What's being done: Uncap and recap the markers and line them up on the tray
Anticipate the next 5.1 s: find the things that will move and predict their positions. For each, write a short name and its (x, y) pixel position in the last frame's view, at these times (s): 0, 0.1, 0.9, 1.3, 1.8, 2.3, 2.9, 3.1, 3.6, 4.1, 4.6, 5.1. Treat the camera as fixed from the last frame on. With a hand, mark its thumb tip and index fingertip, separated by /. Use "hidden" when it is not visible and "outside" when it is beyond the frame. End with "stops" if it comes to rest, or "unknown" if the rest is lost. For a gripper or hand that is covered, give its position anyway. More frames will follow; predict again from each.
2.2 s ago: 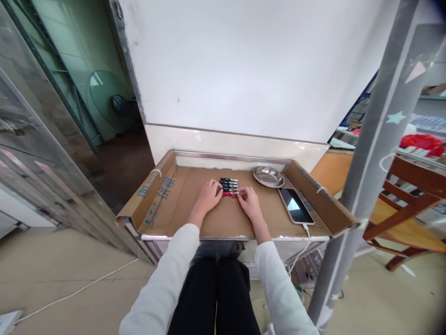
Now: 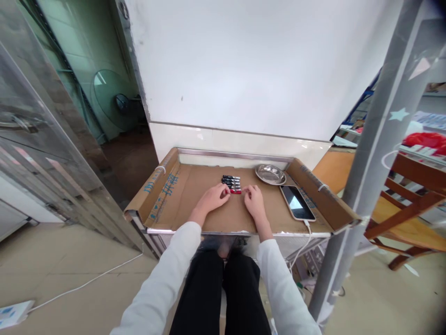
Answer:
red marker: (233, 192) (234, 192) (233, 190) (232, 189) (231, 190) (230, 190) (231, 186) (232, 185) (217, 180) (210, 181) stops
left hand: (228, 195)/(230, 194) (229, 197)/(229, 196) (228, 189)/(228, 189) (231, 187)/(232, 186) (232, 189)/(231, 188) (234, 194)/(235, 191) (231, 188)/(231, 185) (231, 187)/(232, 185) (223, 181)/(223, 179) (219, 182)/(220, 179) (227, 189)/(230, 188) (229, 191)/(229, 191)
right hand: (249, 193)/(242, 192) (245, 194)/(240, 192) (242, 190)/(241, 189) (238, 188)/(236, 187) (233, 191)/(231, 190) (244, 185)/(241, 184) (241, 187)/(238, 186) (242, 186)/(240, 185) (238, 192)/(235, 179) (242, 191)/(239, 190) (241, 191)/(239, 189) (238, 192)/(238, 191)

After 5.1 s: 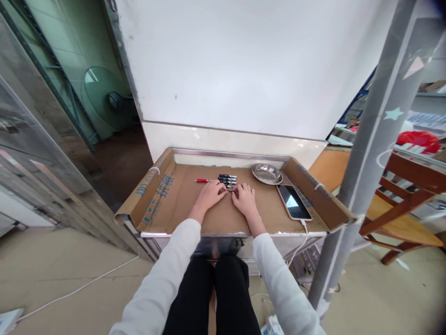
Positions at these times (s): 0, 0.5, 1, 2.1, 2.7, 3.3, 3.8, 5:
left hand: (225, 192)/(225, 192) (226, 191)/(228, 191) (225, 190)/(229, 185) (228, 191)/(226, 189) (228, 189)/(228, 190) (226, 188)/(227, 187) (226, 189)/(228, 185) (226, 187)/(229, 183)

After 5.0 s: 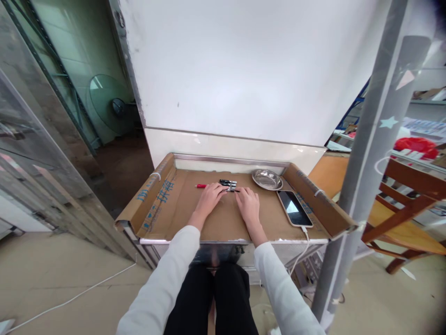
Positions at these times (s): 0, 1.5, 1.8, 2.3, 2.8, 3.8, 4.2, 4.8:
black marker: (229, 190) (206, 189) stops
black marker: (228, 188) (228, 188) (228, 188) (228, 188) (228, 190) (228, 200) (226, 193) (215, 191)
left hand: (226, 193)/(229, 189) (220, 203)/(225, 201) (224, 200)/(224, 200) (226, 195)/(229, 195) (226, 195)/(230, 193) (231, 201)/(231, 195) (227, 195)/(226, 194) (220, 193)/(219, 189)
right hand: (238, 193)/(236, 191) (239, 198)/(235, 193) (237, 197)/(237, 196) (237, 195)/(234, 195) (236, 196)/(232, 195) (244, 193)/(243, 193) (242, 194)/(241, 194) (236, 198)/(236, 180)

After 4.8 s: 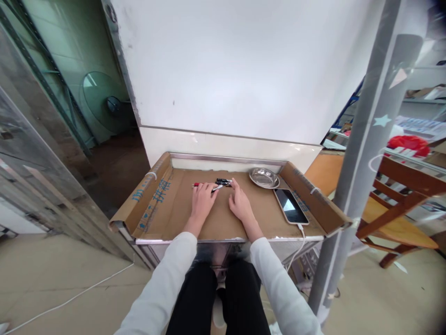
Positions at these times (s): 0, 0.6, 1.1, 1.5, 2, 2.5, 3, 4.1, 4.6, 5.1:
black marker: (213, 190) (202, 193) stops
left hand: (217, 192)/(217, 189) (213, 192)/(216, 188) (221, 190)/(225, 187) (221, 189)/(222, 189) (224, 191)/(224, 191) (225, 191)/(225, 191) (225, 190)/(225, 191) (228, 191)/(228, 191) (231, 191)/(231, 191) (231, 190)/(233, 189)
right hand: (234, 197)/(233, 179) (233, 197)/(231, 187) (235, 196)/(232, 191) (234, 194)/(233, 187) (233, 194)/(233, 193) (235, 192)/(235, 193) (234, 193)/(228, 188) (236, 190)/(233, 187) stops

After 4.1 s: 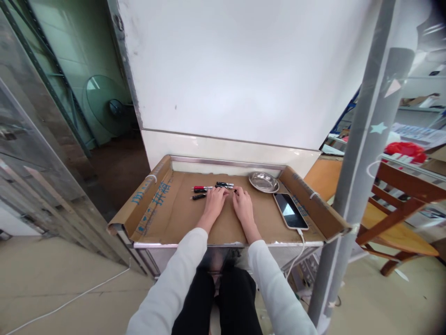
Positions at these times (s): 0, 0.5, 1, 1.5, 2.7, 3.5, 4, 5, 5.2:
black marker: (224, 189) (226, 190) (226, 190) (227, 191) (223, 204) (222, 196) (214, 199) (202, 195) (202, 195)
left hand: (227, 195)/(228, 195) (230, 195)/(230, 194) (230, 193)/(232, 193) (228, 193)/(231, 191) (230, 198)/(230, 203) (218, 199)/(221, 196) (215, 201)/(216, 199) (204, 210)/(209, 203) (209, 211)/(213, 210)
right hand: (236, 194)/(232, 190) (237, 193)/(233, 191) (238, 192)/(234, 190) (234, 195)/(230, 193) (243, 196)/(240, 195) (236, 196)/(233, 196) (229, 209)/(225, 186) (232, 193)/(228, 186) (230, 193)/(230, 191)

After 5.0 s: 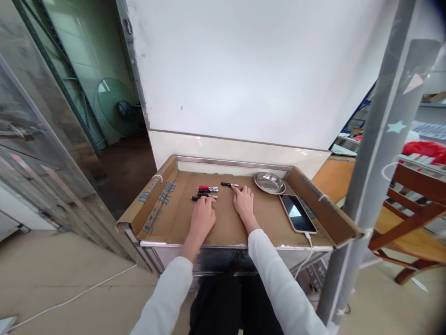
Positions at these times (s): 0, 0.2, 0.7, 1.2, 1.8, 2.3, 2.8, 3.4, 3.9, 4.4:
black marker: (230, 185) (230, 185) (230, 185) (231, 185) (234, 186) (231, 184) (232, 188) (230, 196) (230, 196) (205, 204)
left hand: (209, 209)/(215, 203) (214, 211)/(218, 210) (231, 193)/(234, 190) (229, 191)/(233, 187) (229, 190)/(232, 186) (230, 191)/(235, 183) (236, 193)/(238, 187) (229, 199)/(234, 195) (231, 199)/(235, 195) (210, 207)/(214, 202)
right hand: (238, 194)/(233, 186) (235, 193)/(235, 191) (239, 191)/(237, 192) (239, 190)/(235, 188) (241, 190)/(237, 188) (238, 191)/(233, 189) (250, 193)/(246, 190) (242, 199)/(238, 196) (241, 200)/(239, 189) (237, 205)/(239, 188)

